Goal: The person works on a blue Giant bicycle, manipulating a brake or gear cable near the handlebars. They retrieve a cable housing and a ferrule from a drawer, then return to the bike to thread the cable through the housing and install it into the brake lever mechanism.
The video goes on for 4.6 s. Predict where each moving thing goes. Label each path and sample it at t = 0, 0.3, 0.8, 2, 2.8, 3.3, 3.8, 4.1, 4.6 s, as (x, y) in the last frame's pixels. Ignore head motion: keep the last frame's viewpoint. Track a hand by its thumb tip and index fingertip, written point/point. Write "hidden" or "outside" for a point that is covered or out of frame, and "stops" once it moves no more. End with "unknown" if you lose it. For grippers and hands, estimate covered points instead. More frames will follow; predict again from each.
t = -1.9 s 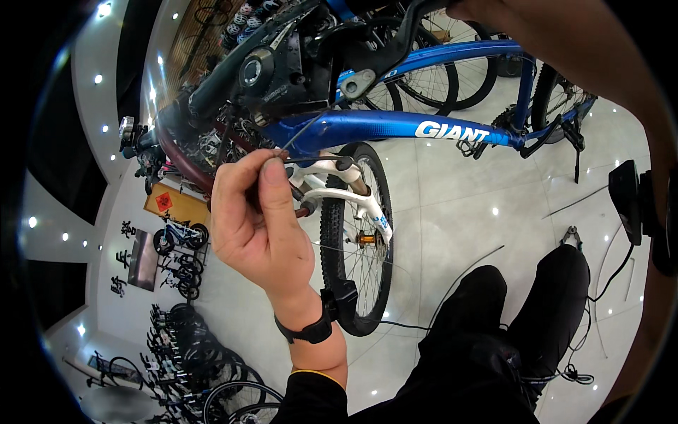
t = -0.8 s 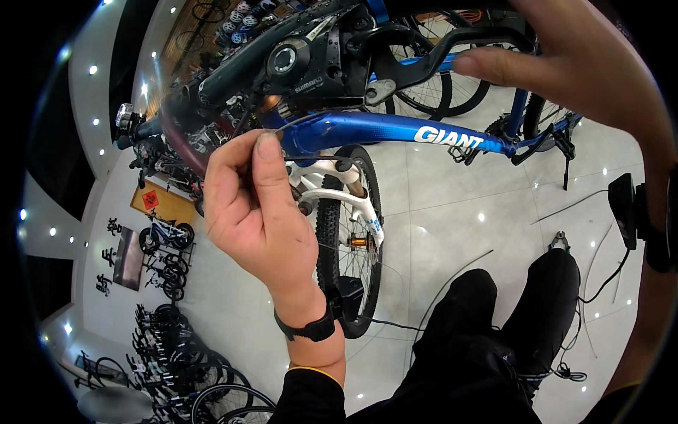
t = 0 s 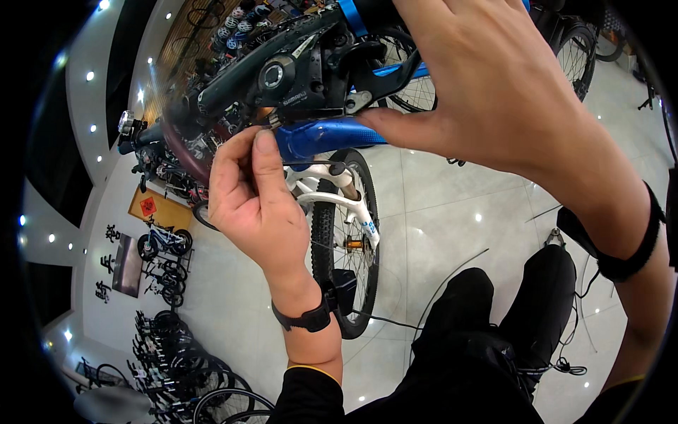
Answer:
thin steel inner brake cable: (269, 125) (266, 127) (290, 131) (240, 147) hidden hidden hidden hidden (378, 279)
long grey cable housing: (434, 295) (434, 295) (434, 295) (434, 295) (434, 295) (434, 295) (444, 282) (436, 290) (308, 336)
black handlebar with brake lever: (242, 72) (242, 74) (262, 68) (259, 74) hidden hidden hidden hidden hidden
left hand: (266, 137)/(264, 128) (255, 139)/(248, 131) (263, 154)/(252, 148) (192, 178)/(195, 196) (347, 297)/(343, 275) (425, 333)/(429, 332) (442, 304)/(439, 300) (442, 314)/(441, 312) (408, 346)/(400, 330)
right hand: (386, 91)/(416, 3) (398, 91)/outside (467, 79)/outside (493, 91)/outside unknown

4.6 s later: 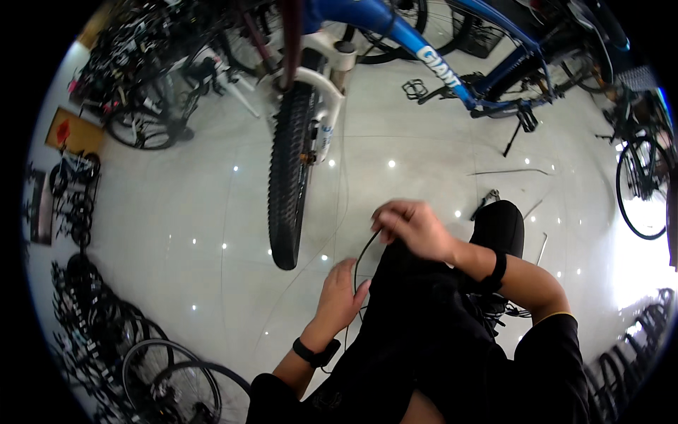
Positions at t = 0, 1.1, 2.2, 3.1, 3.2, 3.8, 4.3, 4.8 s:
thin steel inner brake cable: (343, 196) (366, 211) (411, 193) (444, 172) (441, 175) (436, 168) (458, 172) (526, 169)
long grey cable housing: (356, 270) (351, 223) (386, 244) (397, 231) (406, 222) (431, 197) (452, 193) (476, 181)
left hand: (363, 281)/(353, 262) (351, 225)/(349, 215) (393, 250)/(397, 250) (394, 233)/(397, 232) (406, 224)/(409, 223) (427, 194)/(427, 194) (444, 191)/(447, 187) (460, 184)/(461, 179)
right hand: (385, 215)/(378, 220) (379, 222)/(377, 210) (422, 226)/(391, 211) (501, 120)/(483, 130) (486, 134)/(468, 141) (463, 154)/(453, 162) (489, 162)/(477, 166) (547, 164)/(537, 163)

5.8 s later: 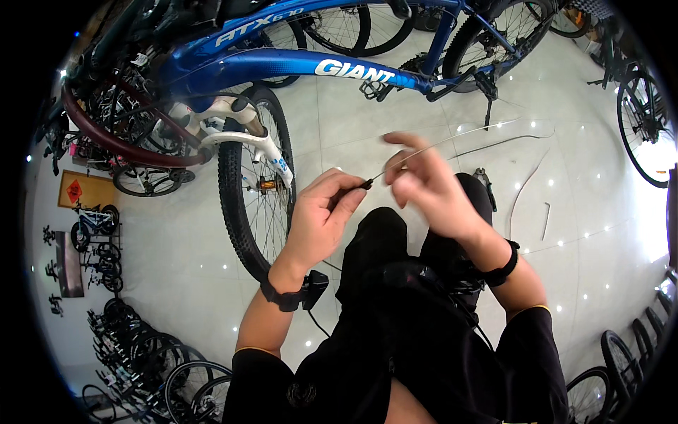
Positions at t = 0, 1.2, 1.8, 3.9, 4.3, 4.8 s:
thin steel inner brake cable: (418, 152) (375, 165) (319, 188) hidden hidden (125, 145)
long grey cable housing: (364, 185) (332, 211) (286, 230) (200, 296) (198, 321) (250, 234)
left hand: (358, 193)/(362, 189) (323, 220)/(326, 215) (286, 239)/(287, 232) unknown
right hand: (406, 162)/(399, 160) (369, 154)/(355, 172) (345, 135)/(327, 156) (339, 270)/(319, 249) (331, 258)/(332, 255) (452, 137)/(468, 135)

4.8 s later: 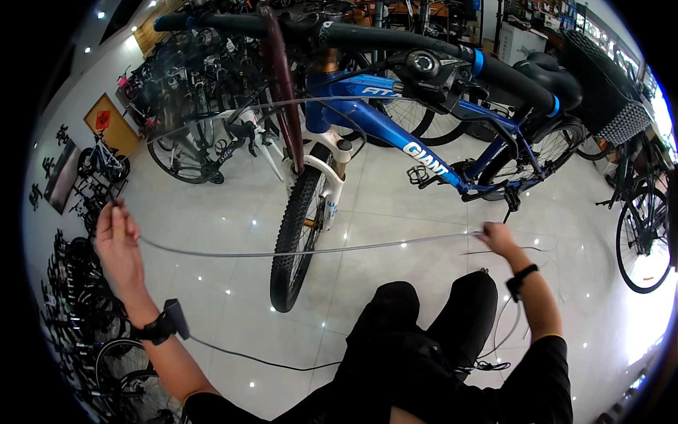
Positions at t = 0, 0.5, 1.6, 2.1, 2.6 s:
thin steel inner brake cable: (228, 112) (332, 95) (391, 91) (388, 88) hidden
long grey cable housing: (307, 252) (367, 285) (373, 349) (379, 328) (383, 332)
left hand: (116, 211)/(119, 199) (264, 119)/(269, 108) (367, 96)/(373, 82) (368, 95)/(373, 82) (380, 95)/(386, 80)
right hand: (475, 235)/(487, 236) (563, 335)/(564, 341) (481, 109)/(500, 47) (474, 113)/(470, 42) (483, 118)/(476, 39)

